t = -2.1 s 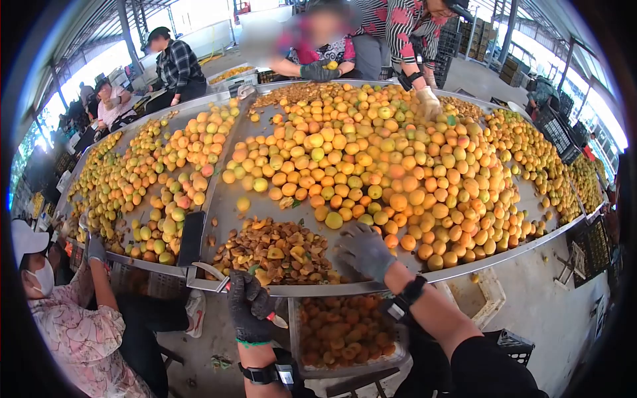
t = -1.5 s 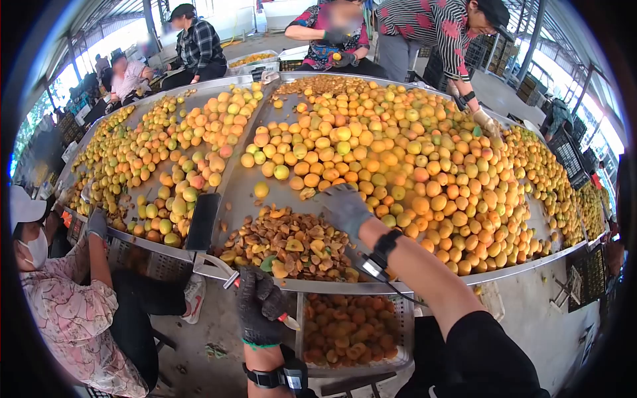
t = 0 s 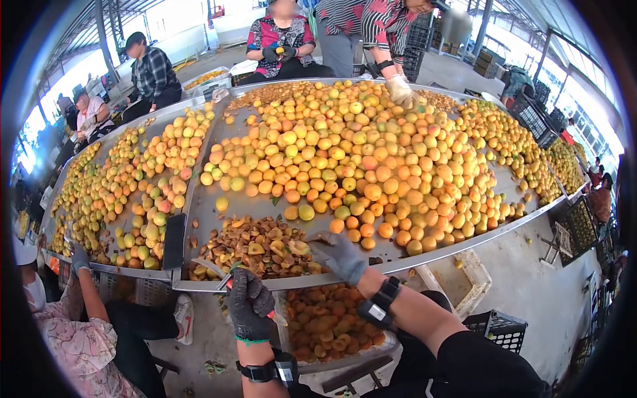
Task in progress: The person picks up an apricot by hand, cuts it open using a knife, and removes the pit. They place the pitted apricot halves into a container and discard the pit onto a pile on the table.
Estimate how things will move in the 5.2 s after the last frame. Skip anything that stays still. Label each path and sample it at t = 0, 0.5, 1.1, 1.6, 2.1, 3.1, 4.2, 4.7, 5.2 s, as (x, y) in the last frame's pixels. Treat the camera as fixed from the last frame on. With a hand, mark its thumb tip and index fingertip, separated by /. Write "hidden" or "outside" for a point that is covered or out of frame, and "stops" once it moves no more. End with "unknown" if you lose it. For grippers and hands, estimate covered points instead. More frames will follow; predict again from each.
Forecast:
red-handled curved knife: (235, 284) (259, 278) (293, 274) (354, 289) (338, 266) (339, 273) (339, 270) (343, 273) (345, 278)
yellow-green apricot: (307, 212) (307, 212) (317, 215) (363, 257) (362, 247) (357, 259) (357, 259) (355, 265) (361, 265)
left hand: (237, 276)/(245, 278) (279, 274)/(278, 277) (313, 273)/(312, 279) (364, 297)/(360, 289) (344, 278)/(345, 271) (344, 285)/(339, 278) (344, 281)/(337, 274) (345, 287)/(337, 277) (353, 288)/(339, 277)
right hand: (311, 248)/(306, 244) (319, 253)/(312, 244) (320, 217)/(317, 208) (365, 282)/(359, 276) (364, 244)/(353, 243) (353, 275)/(346, 258) (348, 267)/(343, 258) (359, 250)/(345, 257) (366, 248)/(352, 257)

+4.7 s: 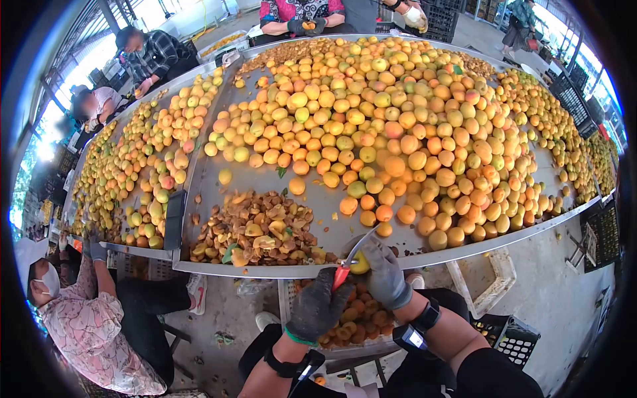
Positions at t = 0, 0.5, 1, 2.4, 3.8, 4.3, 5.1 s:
red-handled curved knife: (343, 271) (345, 277) (347, 275) (324, 265) (340, 289) stops
yellow-green apricot: (359, 263) (364, 266) (363, 268) (371, 244) (376, 255) stops
left hand: (343, 288)/(336, 275) (352, 290)/(338, 275) (346, 286)/(339, 278) (325, 283)/(325, 272) (348, 301)/(336, 285) (350, 302)/(335, 292) (357, 300)/(341, 285)
right hand: (365, 245)/(349, 250) (371, 247)/(355, 256) (361, 244)/(351, 259) (373, 257)/(362, 229) (368, 280)/(368, 246) stops

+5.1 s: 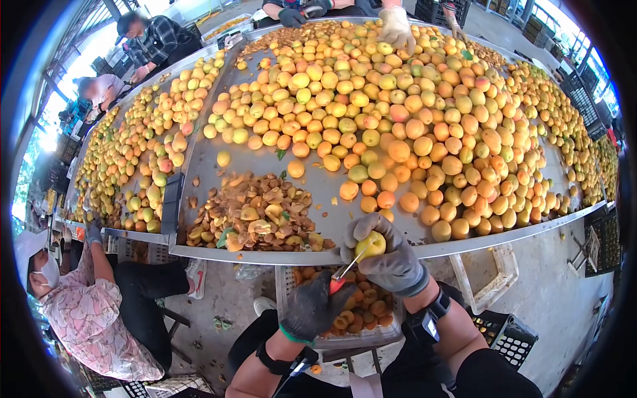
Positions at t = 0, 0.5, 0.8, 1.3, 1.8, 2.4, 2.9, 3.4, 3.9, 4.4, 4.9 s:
red-handled curved knife: (339, 280) (332, 277) (331, 278) (332, 265) (322, 272) (320, 267) (318, 263) (330, 262) (334, 264) (320, 264) (313, 278)
yellow-green apricot: (370, 246) (350, 253) (342, 259) (343, 248) (321, 260) (321, 252) (322, 251) (332, 255) (340, 251) (330, 250) (323, 262)
left hand: (352, 292)/(336, 275) (346, 283)/(337, 264) (347, 281)/(343, 263) (342, 274)/(330, 252) (323, 279)/(311, 250) (314, 271)/(307, 247) (319, 272)/(310, 249) (330, 272)/(320, 250) (335, 272)/(325, 255) (318, 273)/(311, 249) (331, 281)/(325, 254)
right hand: (361, 272)/(362, 237) (337, 276)/(336, 243) (331, 273)/(328, 246) (342, 257)/(335, 240) (318, 266)/(306, 239) (326, 253)/(313, 241) (312, 267)/(315, 237) (329, 257)/(324, 241) (331, 260)/(326, 238) (327, 260)/(323, 245) (312, 278)/(313, 250)

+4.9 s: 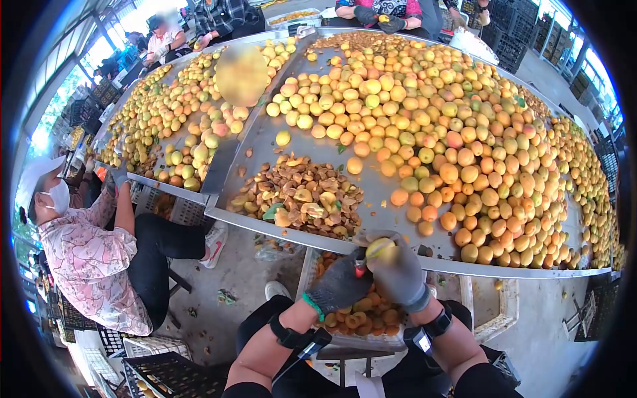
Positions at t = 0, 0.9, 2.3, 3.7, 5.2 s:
left hand: (375, 273)/(376, 246) (375, 270)/(374, 242) (370, 273)/(364, 241) (369, 272)/(364, 244) (359, 265)/(362, 226)
right hand: (367, 263)/(374, 238) (374, 246)/(375, 234) (366, 252)/(374, 238) (365, 254)/(373, 236) (354, 267)/(361, 250)

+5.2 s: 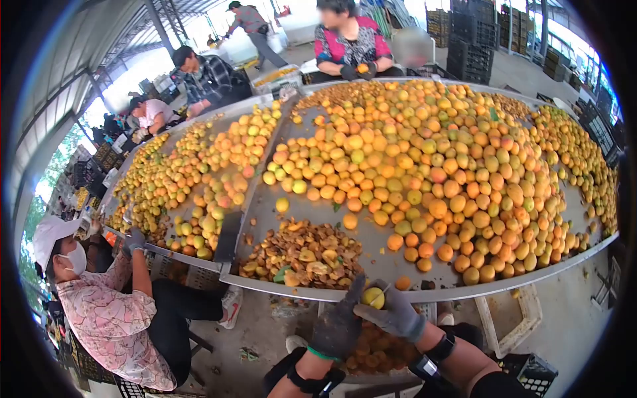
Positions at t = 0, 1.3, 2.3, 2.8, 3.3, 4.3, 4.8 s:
red-handled curved knife: hidden hidden hidden hidden hidden (325, 294) (290, 290)
yellow-green apricot: (373, 298) (375, 296) (377, 299) (370, 295) (369, 298) (366, 319) (384, 291)
left hand: (363, 309)/(358, 276) (364, 307)/(363, 276) (373, 313)/(377, 281) (366, 306)/(370, 283) (363, 301)/(363, 288) (344, 300)/(339, 271) (315, 290)/(311, 269)
right hand: (357, 311)/(362, 296) (364, 300)/(367, 295) (366, 301)/(363, 296) (368, 309)/(364, 298) (374, 317)/(363, 299) (373, 309)/(366, 311) (390, 273)/(371, 279)

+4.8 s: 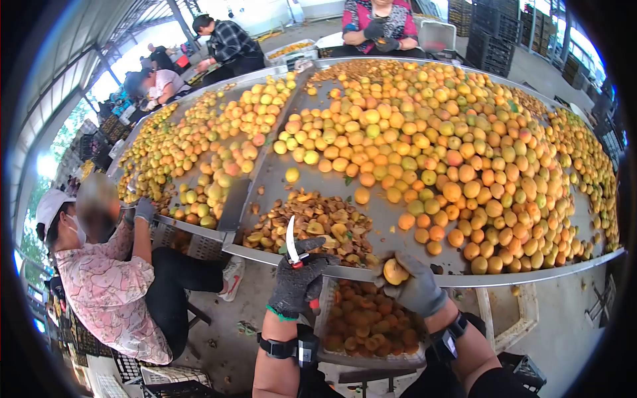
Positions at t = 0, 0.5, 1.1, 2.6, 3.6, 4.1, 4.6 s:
red-handled curved knife: (297, 263) (335, 272) (351, 277) (353, 276) (365, 277) (368, 282) (372, 284)
yellow-green apricot: (395, 271) (394, 258) (396, 256) (392, 264) (400, 256) (405, 260) (408, 260)
left hand: (323, 264)/(320, 242) (359, 276)/(358, 264) (371, 283)/(372, 272) (374, 285)/(372, 277) (379, 286)/(370, 278) (381, 289)/(372, 278) (386, 291)/(378, 278)
right hand: (402, 252)/(382, 257) (398, 266)/(395, 243) (387, 266)/(385, 252) (384, 266)/(386, 255) (398, 267)/(394, 244) (393, 276)/(396, 248) (395, 275)/(398, 249)

